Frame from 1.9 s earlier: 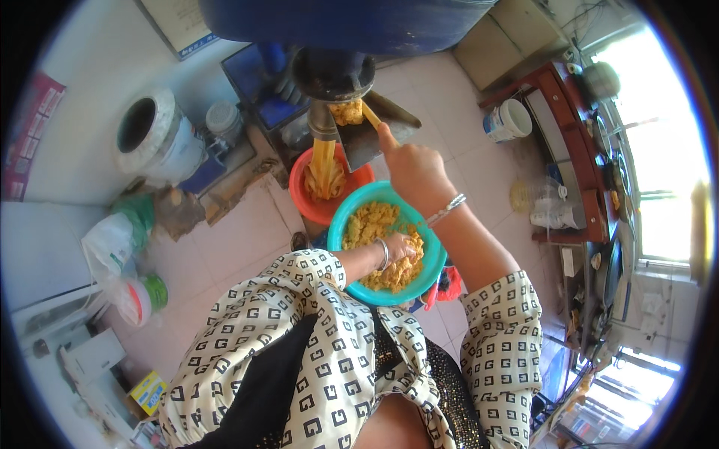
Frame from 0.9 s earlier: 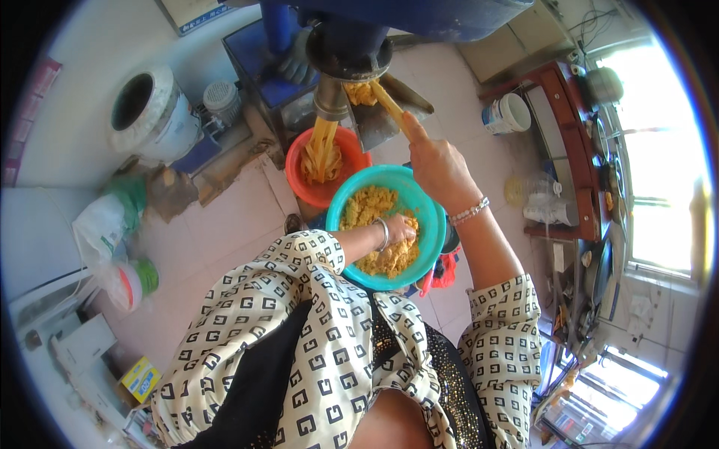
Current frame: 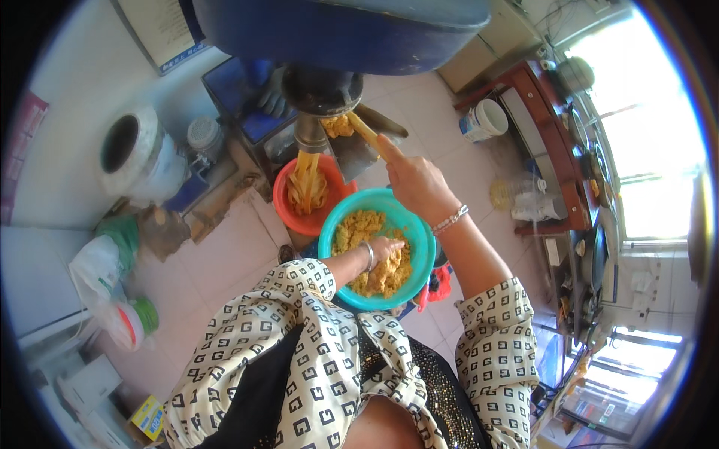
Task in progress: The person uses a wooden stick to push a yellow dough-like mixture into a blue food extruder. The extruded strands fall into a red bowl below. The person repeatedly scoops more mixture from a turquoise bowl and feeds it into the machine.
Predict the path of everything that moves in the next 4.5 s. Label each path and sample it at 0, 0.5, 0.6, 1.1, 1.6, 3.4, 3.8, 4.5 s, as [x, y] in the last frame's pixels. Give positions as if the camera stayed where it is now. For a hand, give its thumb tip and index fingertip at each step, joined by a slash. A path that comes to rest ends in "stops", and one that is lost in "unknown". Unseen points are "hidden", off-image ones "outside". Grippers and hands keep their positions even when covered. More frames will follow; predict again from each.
wooden stick: [366, 132] [362, 128] [362, 127] [361, 134] [367, 150] [362, 142] [353, 132] [353, 131]
left hand: [403, 240]/[401, 250] [387, 239]/[391, 251] [384, 235]/[389, 247] [392, 230]/[396, 244] [398, 250]/[401, 243] [394, 237]/[402, 242] [390, 248]/[395, 244] [400, 242]/[407, 251]
right hand: [392, 169]/[383, 138] [387, 169]/[377, 132] [390, 170]/[380, 134] [385, 187]/[379, 143] [404, 207]/[392, 162] [390, 190]/[383, 149] [377, 177]/[373, 142] [381, 182]/[374, 140]

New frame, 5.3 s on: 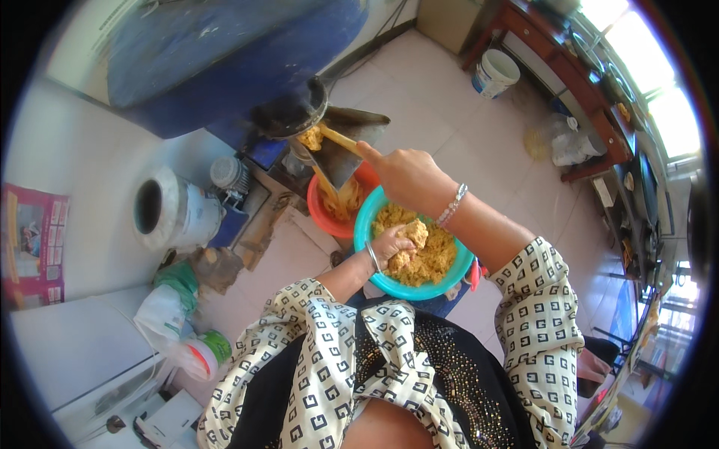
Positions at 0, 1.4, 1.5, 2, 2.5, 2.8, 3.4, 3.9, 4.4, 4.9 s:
wooden stick: [343, 140] [344, 137] [349, 142] [349, 135] [369, 118] [355, 131] [358, 128] [340, 125] [347, 131] [336, 126]
lump of yellow dough: [409, 241] [388, 244] [389, 242] [391, 236] [325, 132] [305, 132] [317, 131] stops
left hand: [413, 245]/[417, 231] [389, 243]/[395, 239] [390, 243]/[395, 239] [381, 238]/[397, 226] [337, 150]/[316, 116] [355, 170]/[330, 129] [349, 173]/[340, 141] [346, 168]/[343, 143] [350, 168]/[343, 142] [351, 165]/[342, 142]
right hand: [390, 182]/[370, 143] [371, 165]/[355, 141] [380, 174]/[362, 144] [385, 161]/[367, 139] [409, 152]/[394, 122] [403, 170]/[383, 135] [400, 150]/[378, 127] [375, 144]/[362, 127] [399, 159]/[370, 127] [382, 150]/[356, 123]

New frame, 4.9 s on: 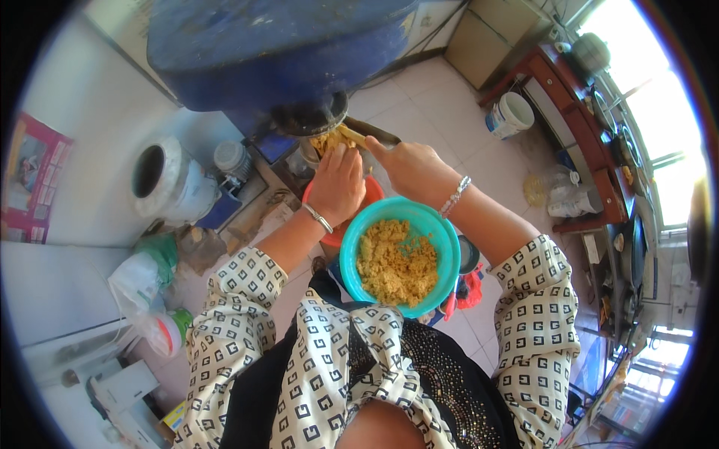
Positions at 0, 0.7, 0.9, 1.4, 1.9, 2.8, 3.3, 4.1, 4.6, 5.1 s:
wooden stick: [356, 137] [364, 141] [379, 144] [358, 135] [369, 153] [362, 142] [374, 141] [381, 143] [364, 140] [366, 159]
left hand: [361, 177]/[358, 153] [365, 181]/[362, 155] [368, 184]/[365, 157] [365, 183]/[364, 153] [356, 185]/[354, 157] [355, 182]/[356, 159] [352, 180]/[354, 153] [356, 182]/[355, 159] [355, 186]/[357, 160] [360, 195]/[353, 160]
right hand: [395, 170]/[375, 138] [400, 176]/[386, 144] [416, 170]/[401, 140] [391, 169]/[371, 140] [410, 192]/[393, 156] [386, 166]/[373, 147] [413, 169]/[398, 143] [418, 172]/[401, 147] [401, 166]/[385, 140] [409, 200]/[390, 161]

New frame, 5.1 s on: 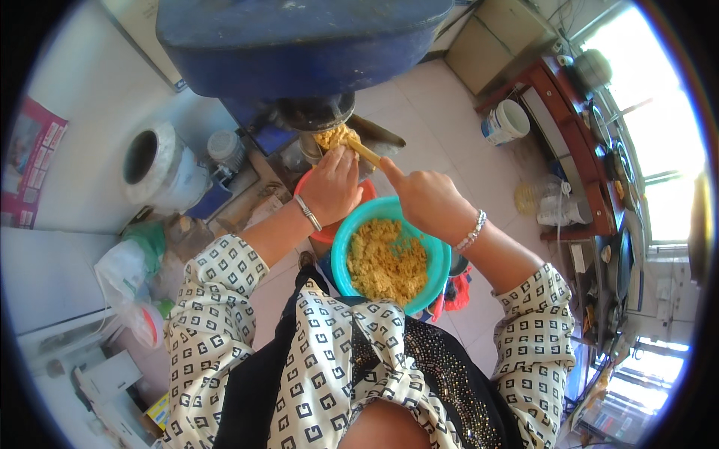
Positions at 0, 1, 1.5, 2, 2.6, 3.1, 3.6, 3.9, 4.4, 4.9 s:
wooden stick: [368, 155] [383, 140] [361, 136] [369, 141] [368, 142] [366, 138] [374, 138] [370, 138] [378, 138] [367, 135]
left hand: [358, 190]/[354, 155] [365, 179]/[356, 144] [367, 181]/[360, 148] [343, 168]/[318, 130] [358, 176]/[333, 133] [367, 181]/[347, 138] [371, 182]/[362, 138] [373, 185]/[364, 143] [367, 179]/[360, 145] [364, 177]/[358, 143]
right hand: [409, 198]/[392, 158] [414, 183]/[407, 148] [386, 174]/[377, 142] [403, 181]/[391, 145] [407, 183]/[394, 148] [396, 174]/[385, 143] [414, 183]/[400, 145] [406, 184]/[393, 143] [411, 170]/[400, 139] [401, 162]/[386, 135]

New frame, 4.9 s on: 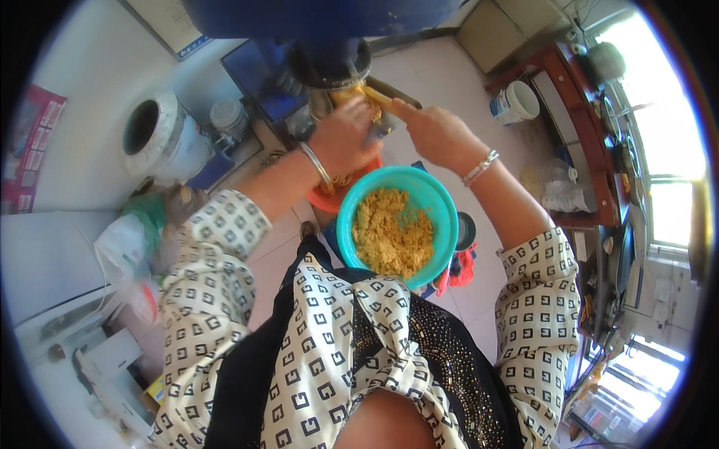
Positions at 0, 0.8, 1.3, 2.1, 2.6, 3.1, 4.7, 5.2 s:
wooden stick: [381, 101] [406, 117] [394, 115] [392, 103] [394, 107] [382, 100] [386, 114] [389, 110]
left hand: [375, 144]/[370, 109] [371, 155]/[357, 113] [381, 145]/[366, 95] [390, 160]/[380, 112] [384, 157]/[378, 117] [391, 158]/[384, 123] [385, 163]/[366, 116] [389, 167]/[370, 126]
right hand: [415, 131]/[400, 102] [449, 155]/[434, 123] [434, 161]/[419, 123] [422, 145]/[411, 109] [430, 146]/[416, 105] [411, 141]/[398, 104] [416, 164]/[405, 123] [413, 160]/[407, 123]

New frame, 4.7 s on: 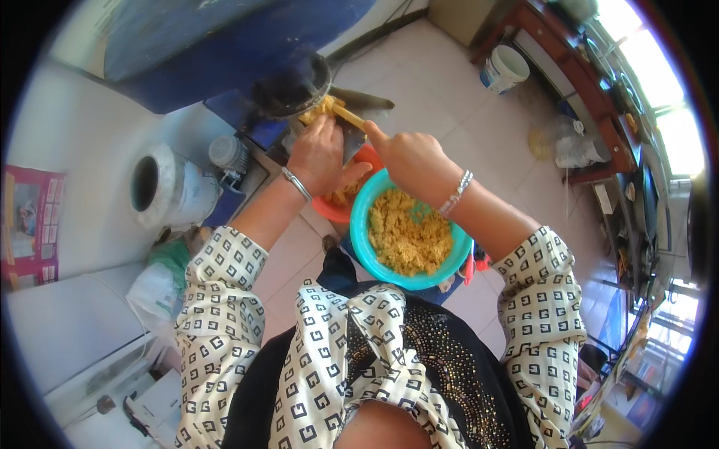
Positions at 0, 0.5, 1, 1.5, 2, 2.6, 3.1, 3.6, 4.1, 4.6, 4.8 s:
left hand: [367, 167]/[336, 126] [372, 171]/[342, 135] [360, 175]/[334, 130] [357, 171]/[328, 133] [367, 171]/[341, 131] [362, 179]/[336, 145] [357, 183]/[337, 144] [354, 169]/[337, 127] [353, 169]/[327, 127] [362, 179]/[331, 139] [363, 173]/[337, 142]
right hand: [396, 161]/[374, 122] [392, 157]/[377, 121] [400, 144]/[378, 112] [403, 158]/[383, 123] [375, 160]/[365, 122] [383, 166]/[369, 124] [373, 155]/[363, 126] [392, 155]/[369, 118] [397, 151]/[375, 113] [391, 177]/[378, 139] [395, 178]/[375, 136]

